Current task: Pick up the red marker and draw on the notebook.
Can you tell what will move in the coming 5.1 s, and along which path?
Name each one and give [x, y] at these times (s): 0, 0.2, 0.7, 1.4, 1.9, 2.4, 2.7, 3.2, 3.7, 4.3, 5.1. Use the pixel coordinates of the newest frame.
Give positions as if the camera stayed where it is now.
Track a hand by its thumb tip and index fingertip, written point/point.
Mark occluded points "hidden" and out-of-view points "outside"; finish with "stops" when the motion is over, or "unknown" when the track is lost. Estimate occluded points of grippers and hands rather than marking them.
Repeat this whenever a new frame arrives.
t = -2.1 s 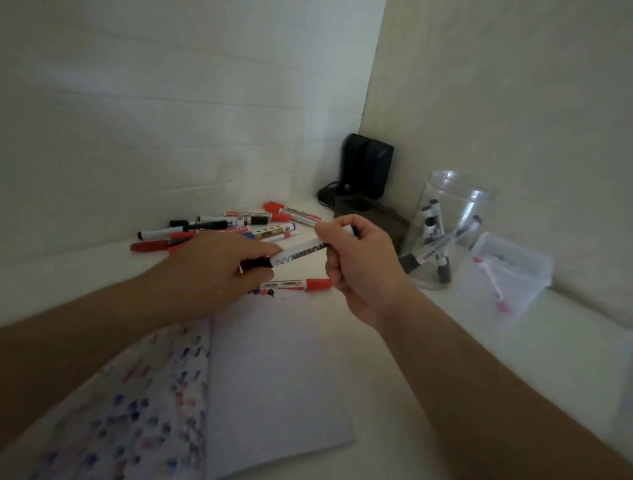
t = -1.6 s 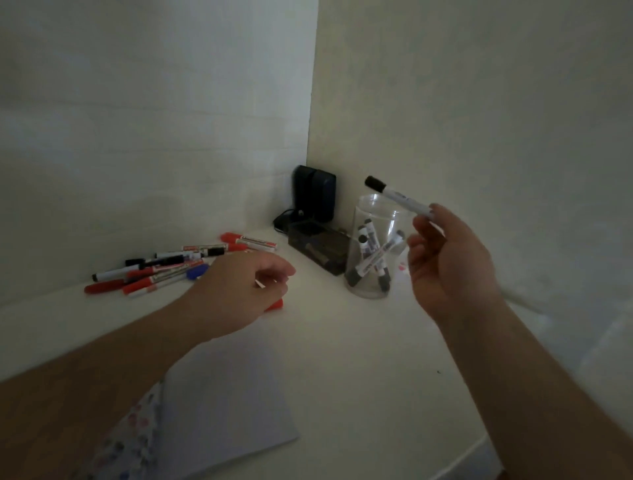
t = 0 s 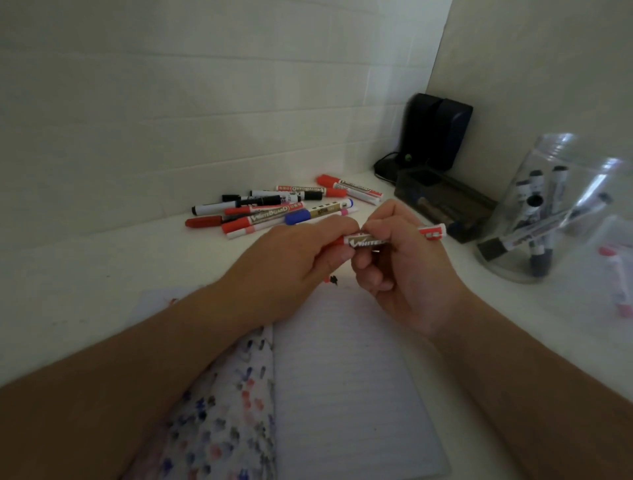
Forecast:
red whiteboard marker: [382, 238] [422, 222] [391, 249] [393, 248] [394, 248] [392, 249] [407, 234] [366, 239] [349, 223] [501, 284] hidden
left hand: [353, 245]/[360, 233] [350, 275]/[333, 230] [343, 307]/[333, 267] [344, 307]/[333, 264] [344, 307]/[333, 264] [344, 308]/[334, 263] [306, 247]/[318, 235] [321, 255]/[331, 249] [320, 200]/[331, 218] [502, 295]/[477, 294] [347, 250]/[354, 245]
right hand: [365, 232]/[372, 234] [398, 225]/[393, 219] [351, 258]/[365, 264] [355, 260]/[369, 265] [356, 257]/[369, 264] [355, 260]/[368, 265] [361, 233]/[378, 239] [381, 231]/[349, 238] [365, 228]/[349, 220] [549, 295]/[557, 308] [532, 246]/[539, 209]

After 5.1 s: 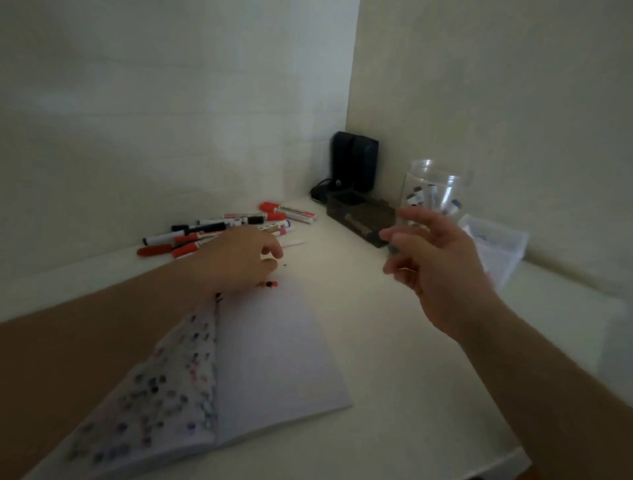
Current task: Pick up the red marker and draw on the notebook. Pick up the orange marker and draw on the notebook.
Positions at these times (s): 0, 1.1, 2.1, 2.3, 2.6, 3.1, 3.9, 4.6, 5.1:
thin white marker with orange band: [289, 244] [311, 262] [333, 259] [332, 260] [334, 259] [331, 260] [338, 243] [309, 256] [300, 258]
left hand: [277, 260]/[284, 256] [263, 268]/[267, 272] [275, 302]/[273, 278] [275, 302]/[274, 278] [276, 301]/[275, 277] [276, 302]/[275, 278] [242, 263]/[252, 255] [255, 265]/[264, 259] [256, 273]/[261, 264]
right hand: [393, 239]/[394, 213] [268, 244]/[274, 261] [288, 268]/[298, 271] [286, 270]/[297, 272] [290, 267]/[299, 271] [289, 267]/[298, 271] [293, 238]/[305, 242] [307, 252]/[289, 253] [286, 244]/[287, 255]

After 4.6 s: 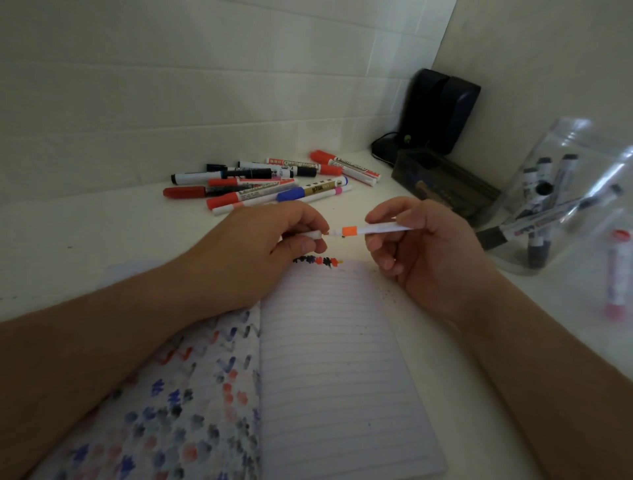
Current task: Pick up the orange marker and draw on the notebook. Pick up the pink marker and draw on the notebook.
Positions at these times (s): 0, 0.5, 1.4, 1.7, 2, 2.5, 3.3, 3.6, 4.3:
thin white marker with orange band: [374, 229] [363, 230] [360, 234] [432, 236] outside outside stops
thin white marker with pink band: [322, 195] [322, 195] [322, 195] [322, 195] [322, 195] [325, 196] [348, 204] [361, 216] [380, 230]
left hand: [318, 236]/[332, 229] [319, 246]/[328, 236] [327, 248]/[329, 243] [423, 250]/[410, 246] outside [323, 208]/[326, 199] [358, 200]/[346, 195] [356, 221]/[352, 198] [341, 230]/[340, 234]
right hand: [395, 230]/[369, 228] [368, 214]/[365, 229] [370, 220]/[362, 235] [482, 250]/[466, 240] outside [498, 199]/[499, 157] [347, 216]/[340, 198] [370, 205]/[363, 195] [351, 200]/[347, 201]

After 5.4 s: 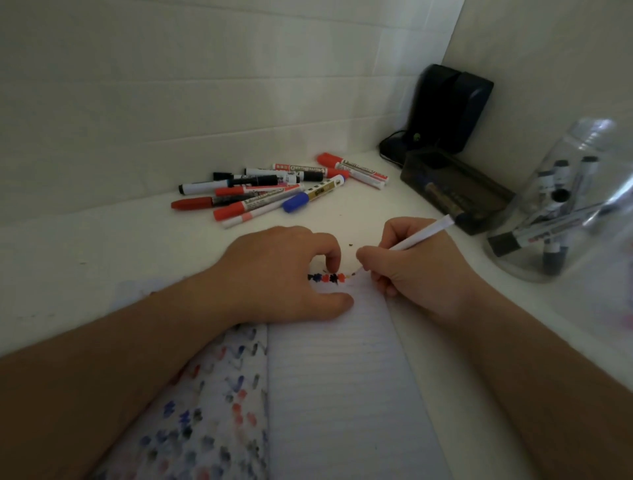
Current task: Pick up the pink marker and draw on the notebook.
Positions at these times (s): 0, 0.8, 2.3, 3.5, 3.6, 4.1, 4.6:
thin white marker with pink band: [405, 243] [407, 244] [382, 227] [346, 236] [383, 237] outside outside
left hand: [358, 298]/[339, 266] [360, 300]/[340, 268] [326, 236]/[328, 237] [330, 241]/[327, 234] [362, 238]/[359, 227] outside outside
right hand: [358, 251]/[378, 263] [364, 255]/[386, 262] [411, 229]/[374, 227] [370, 235]/[369, 238] [424, 248]/[421, 246] outside outside

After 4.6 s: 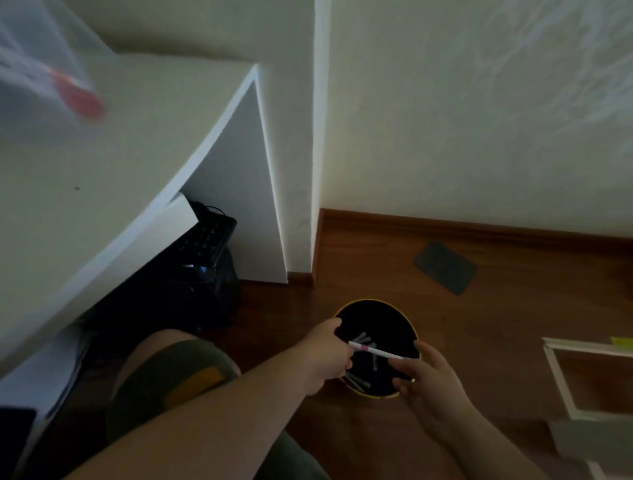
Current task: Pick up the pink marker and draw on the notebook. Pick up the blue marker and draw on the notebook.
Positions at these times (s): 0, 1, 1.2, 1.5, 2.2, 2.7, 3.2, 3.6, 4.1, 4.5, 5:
left hand: [353, 353]/[345, 326] outside outside outside outside outside outside outside outside outside outside
right hand: [394, 369]/[409, 348] outside outside outside outside outside outside outside outside outside outside

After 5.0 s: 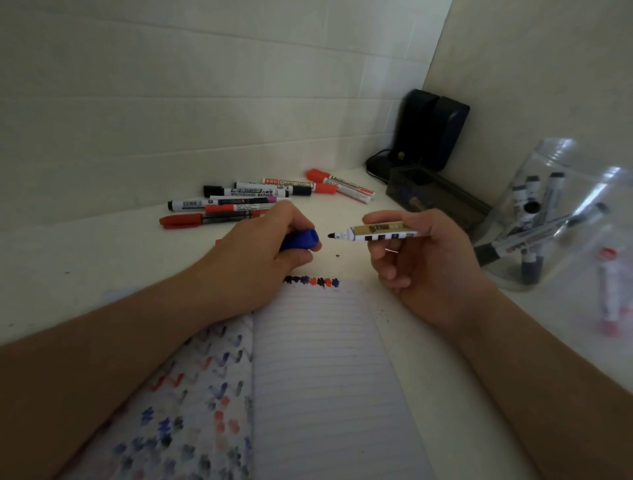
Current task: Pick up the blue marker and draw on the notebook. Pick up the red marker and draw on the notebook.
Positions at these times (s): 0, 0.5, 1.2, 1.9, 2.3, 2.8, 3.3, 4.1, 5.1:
blue-capped marker with gold label: [384, 232] [348, 239] [327, 228] [368, 209] [439, 174] [440, 202] stops
red whiteboard marker: [259, 234] [259, 234] [259, 234] [259, 234] [276, 235] [301, 205] [354, 228] [400, 250] [396, 250]
left hand: [311, 250]/[312, 232] [316, 252]/[324, 237] [307, 228]/[299, 224] [312, 237]/[313, 224] [280, 238]/[276, 231] [297, 212]/[310, 199] [332, 234]/[344, 235] [333, 308]/[330, 272] [334, 306]/[338, 275]
right hand: [396, 231]/[362, 225] [363, 233]/[356, 236] [344, 228]/[336, 233] [384, 198]/[379, 203] [456, 176]/[442, 178] [318, 209]/[318, 187] [338, 194]/[300, 199] [359, 265]/[372, 266] [358, 263]/[374, 267]

